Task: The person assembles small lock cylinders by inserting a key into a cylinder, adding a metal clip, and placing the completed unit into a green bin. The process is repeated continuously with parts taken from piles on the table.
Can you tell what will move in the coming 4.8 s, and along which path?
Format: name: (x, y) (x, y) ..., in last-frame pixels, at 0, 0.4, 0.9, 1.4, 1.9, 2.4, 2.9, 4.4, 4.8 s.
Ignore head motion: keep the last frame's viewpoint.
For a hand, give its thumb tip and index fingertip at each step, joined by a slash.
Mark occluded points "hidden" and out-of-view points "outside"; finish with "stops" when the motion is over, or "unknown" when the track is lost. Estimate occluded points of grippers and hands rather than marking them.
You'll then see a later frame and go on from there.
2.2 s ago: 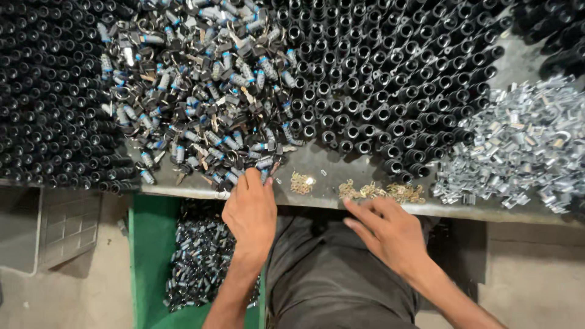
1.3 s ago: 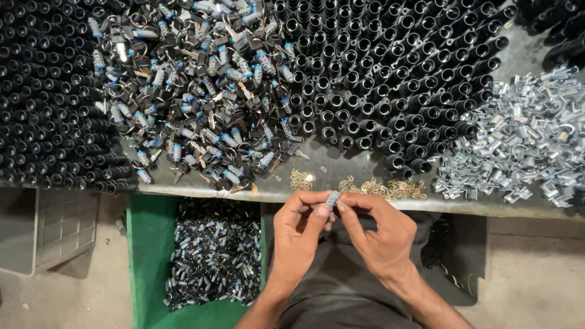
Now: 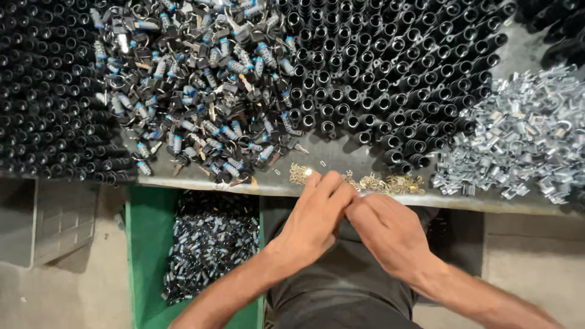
grey lock cylinder with key: (266, 153) (266, 153) (266, 153) (266, 153) (253, 158) (252, 188) (304, 195) (357, 187) hidden
black lock housing: (371, 219) (402, 243) (408, 242) (363, 228) hidden hidden hidden hidden hidden
black lock housing: (327, 128) (327, 128) (327, 128) (327, 128) (327, 128) (327, 128) (327, 128) (322, 173) hidden
left hand: (332, 214)/(351, 198) (401, 275)/(393, 218) (253, 161)/(242, 152) (357, 220)/(358, 220) (257, 165)/(246, 161) (266, 197)/(257, 189) (297, 200)/(308, 196) (328, 180)/(319, 171) (325, 215)/(336, 202)
right hand: (352, 220)/(356, 213) (417, 244)/(409, 231) (410, 226)/(401, 226) (378, 234)/(378, 227) (336, 232)/(330, 207) (308, 207)/(304, 180) (327, 200)/(324, 189) (369, 203)/(355, 185) (345, 223)/(341, 209)

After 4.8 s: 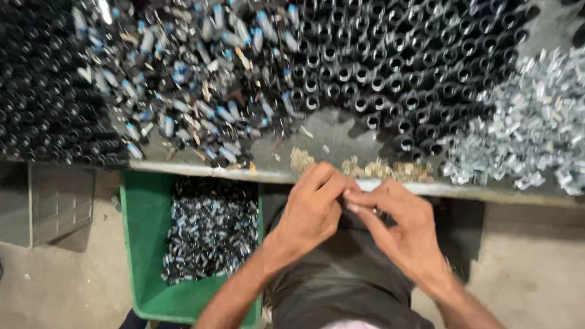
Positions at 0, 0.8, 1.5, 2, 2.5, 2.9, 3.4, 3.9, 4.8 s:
grey lock cylinder with key: hidden hidden (294, 168) (322, 182) (338, 183) (384, 181) (358, 173) hidden hidden
black lock housing: (311, 103) (311, 103) (311, 103) (311, 103) (311, 103) (311, 103) (328, 168) (350, 192) hidden
left hand: (339, 198)/(353, 186) (272, 130)/(267, 120) (290, 176)/(304, 169) (316, 189)/(331, 178) (329, 192)/(334, 185) (327, 133)/(316, 124) (328, 179)/(333, 160) (335, 191)/(347, 181) (273, 105)/(254, 103)
right hand: (359, 208)/(357, 193) (399, 247)/(395, 221) (348, 184)/(351, 179) (346, 187)/(350, 180) (348, 189)/(355, 184) (386, 189)/(373, 178) (366, 184)/(351, 164) (346, 197)/(359, 191) (401, 233)/(392, 221)

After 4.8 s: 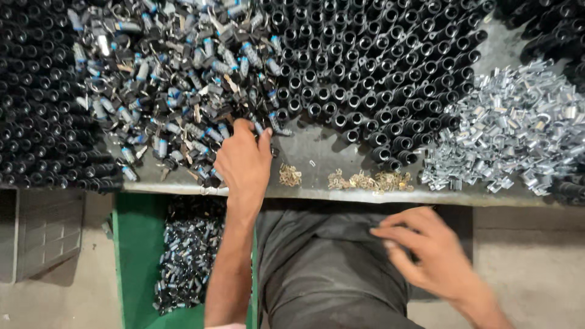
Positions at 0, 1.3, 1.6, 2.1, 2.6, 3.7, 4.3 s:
grey lock cylinder with key: (259, 130) (332, 196) (336, 198) (374, 184) (346, 193) hidden hidden
grey lock cylinder with key: (284, 133) (284, 133) (284, 133) (284, 133) (284, 133) (284, 133) (275, 167)
black lock housing: (282, 114) (282, 114) (282, 114) (292, 115) (321, 191) (437, 264) hidden
left hand: (269, 130)/(251, 129) (326, 205)/(331, 191) (326, 206)/(332, 193) (304, 129)/(293, 118) (330, 200)/(334, 185) (326, 201)/(330, 185) (270, 172)/(282, 163)
right hand: (392, 243)/(383, 232) (346, 200)/(349, 191) (351, 207)/(357, 197) (377, 188)/(359, 183) (349, 201)/(343, 182) (443, 246)/(434, 240) (329, 204)/(323, 186)

